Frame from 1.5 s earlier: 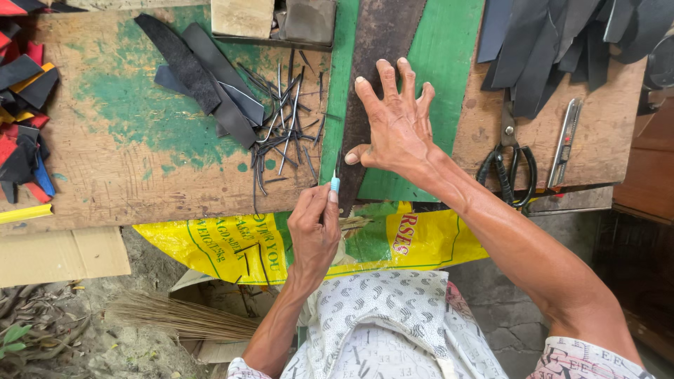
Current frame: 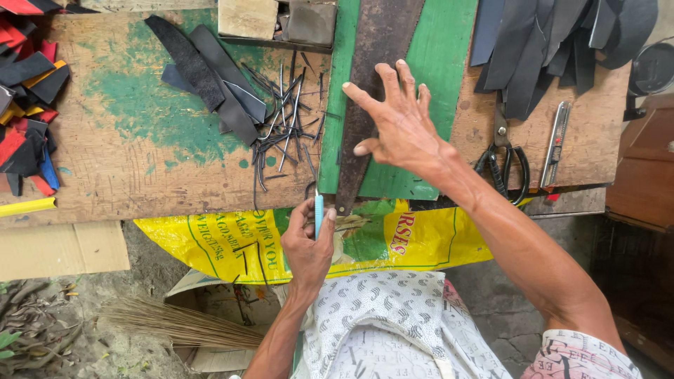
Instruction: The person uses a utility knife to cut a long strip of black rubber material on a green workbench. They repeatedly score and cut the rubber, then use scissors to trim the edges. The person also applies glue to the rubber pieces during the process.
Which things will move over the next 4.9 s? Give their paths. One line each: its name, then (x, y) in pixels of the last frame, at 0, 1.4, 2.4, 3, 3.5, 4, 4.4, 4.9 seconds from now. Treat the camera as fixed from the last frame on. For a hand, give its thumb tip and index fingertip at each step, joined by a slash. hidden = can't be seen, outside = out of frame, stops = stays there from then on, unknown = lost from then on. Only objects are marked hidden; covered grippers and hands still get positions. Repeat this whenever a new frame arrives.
light blue utility knife: (318, 208) (267, 183) (267, 183) (267, 183) (267, 183) (181, 209) (151, 208) (169, 200)
rusty saw blade: (377, 68) (406, 44) stops
black rubber strip: hidden (357, 139) (361, 136) (363, 139) outside (549, 7) stops
black rubber strip: (186, 63) (186, 63) (186, 63) (186, 63) (186, 63) (186, 63) (163, 42) (370, 109)
left hand: (330, 210)/(317, 196) (336, 167)/(339, 160) (336, 174)/(325, 164) (345, 182)/(329, 180) (260, 165)/(255, 162) (218, 187)/(216, 171) (217, 189)/(202, 183) (224, 185)/(210, 182)
right hand: (359, 155)/(347, 90) (359, 176)/(359, 149) (354, 177)/(359, 149) (358, 179)/(363, 152) (566, 42)/(622, 1) (343, 125)/(338, 109) (211, 101)/(188, 76) (365, 66)/(350, 45)

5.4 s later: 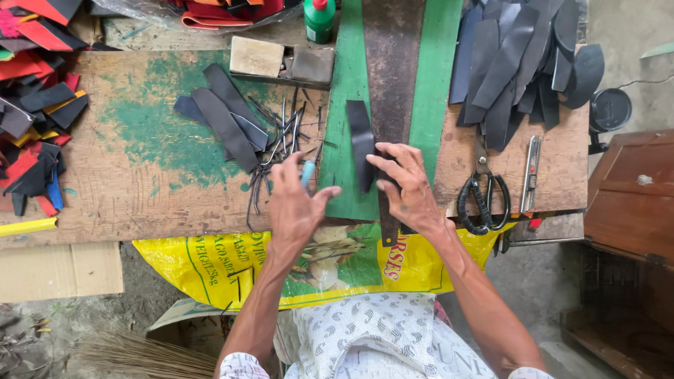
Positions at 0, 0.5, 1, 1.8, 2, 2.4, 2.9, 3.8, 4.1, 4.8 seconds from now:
light blue utility knife: (306, 175) (313, 169) (366, 251) (344, 269) (326, 249) (328, 231) (325, 239) (321, 223) stops
rusty saw blade: (392, 95) (392, 95) (392, 95) (384, 126) (377, 113) (376, 105) (382, 112) (378, 104) stops
left hand: (339, 190)/(297, 153) (312, 166)/(293, 147) (374, 241)/(374, 239) (354, 259)/(360, 255) (344, 240)/(349, 242) (344, 228)/(348, 234) (343, 240)/(348, 245) (338, 223)/(342, 236) stops
right hand: (381, 185)/(373, 158) (361, 194)/(364, 160) (401, 178)/(407, 154) (372, 177)/(387, 138) (361, 168)/(371, 132) (363, 154)/(374, 120) (365, 167)/(369, 133) (361, 143)/(364, 109) (352, 169)/(362, 111) (343, 174)/(366, 106)

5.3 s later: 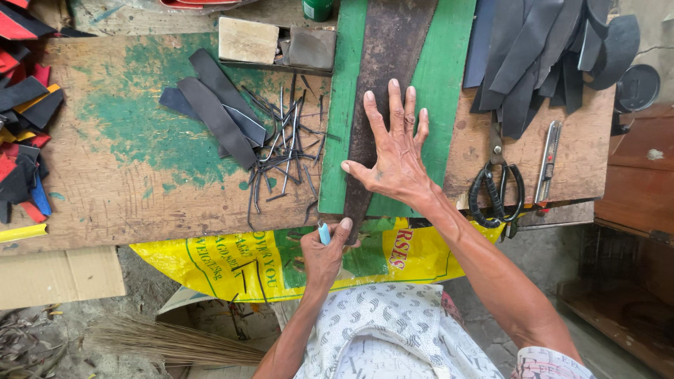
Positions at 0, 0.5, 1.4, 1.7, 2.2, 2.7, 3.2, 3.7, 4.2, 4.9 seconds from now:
right hand: (346, 169)/(369, 94) (356, 166)/(370, 100) (355, 156)/(370, 94) (356, 156)/(368, 94) (358, 157)/(367, 94) (358, 156)/(366, 93) (359, 163)/(368, 93) stops

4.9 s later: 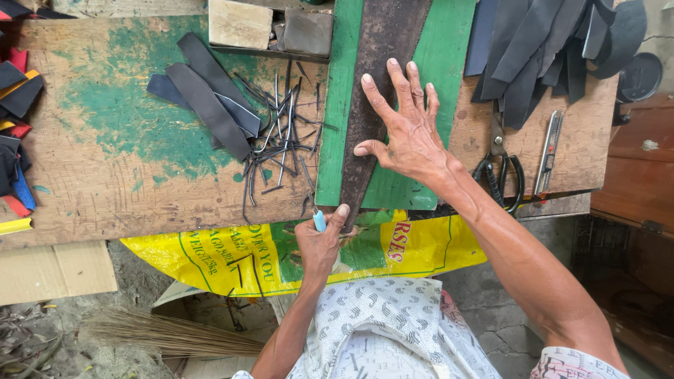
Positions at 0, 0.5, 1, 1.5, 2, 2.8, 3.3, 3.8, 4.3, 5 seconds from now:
light blue utility knife: (319, 220) (319, 222) (296, 228) (304, 124) (308, 97) (306, 73) (300, 97) (343, 87) (339, 135) (332, 153)
rusty saw blade: (380, 77) (379, 78) (380, 75) (393, 52) stops
left hand: (343, 208)/(349, 217) (343, 208)/(348, 216) (298, 216)/(307, 216) (300, 110)/(312, 104) (293, 62)/(308, 79) (301, 79)/(301, 75) (299, 67)/(306, 75) (340, 64)/(348, 68) (340, 140)/(341, 127) (334, 158)/(332, 146)
right hand: (355, 154)/(365, 79) (353, 159)/(365, 81) (356, 151)/(360, 105) (361, 155)/(360, 114) (359, 152)/(362, 110) (358, 151)/(362, 108) (358, 152)/(362, 108) (359, 153)/(369, 86) (359, 153)/(361, 109) (356, 151)/(356, 115)

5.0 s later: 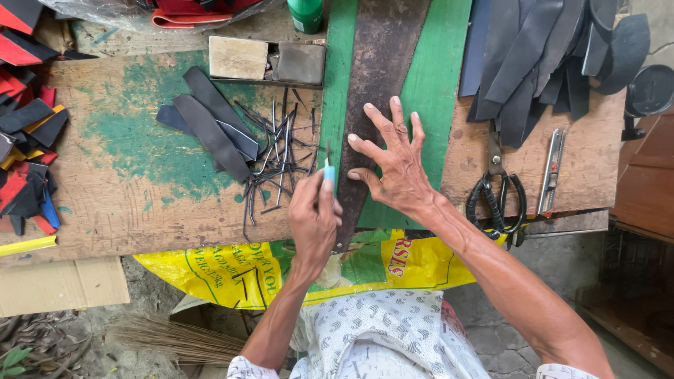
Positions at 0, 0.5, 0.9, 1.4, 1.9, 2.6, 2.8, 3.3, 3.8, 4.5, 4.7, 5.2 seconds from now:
light blue utility knife: (329, 179) (320, 252) (318, 249) (306, 254) (309, 244) (319, 241) (299, 245) (337, 171) (338, 166) stops
left hand: (330, 184)/(329, 171) (339, 240)/(339, 240) (339, 237)/(341, 236) (320, 249)/(318, 234) (331, 234)/(325, 231) (338, 230)/(333, 225) (320, 232)/(308, 220) (336, 178)/(337, 164) (338, 171)/(341, 160) stops

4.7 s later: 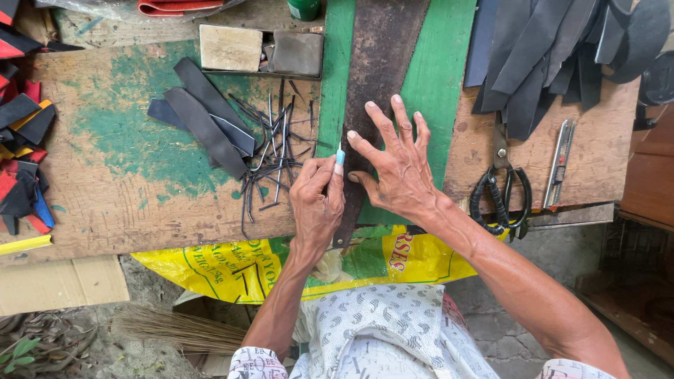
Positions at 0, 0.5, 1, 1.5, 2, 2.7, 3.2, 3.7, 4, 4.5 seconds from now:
light blue utility knife: (340, 160) (339, 160) (339, 168) (333, 228) (337, 167) (338, 162) (338, 160) (338, 164) (334, 221) (332, 174)
left hand: (337, 167)/(339, 154) (337, 168)/(339, 155) (336, 178)/(338, 166) (332, 233)/(333, 218) (334, 176)/(337, 163) (335, 169)/(337, 160) (337, 168)/(339, 158) (337, 177)/(340, 165) (332, 228)/(334, 214) (330, 182)/(332, 168)

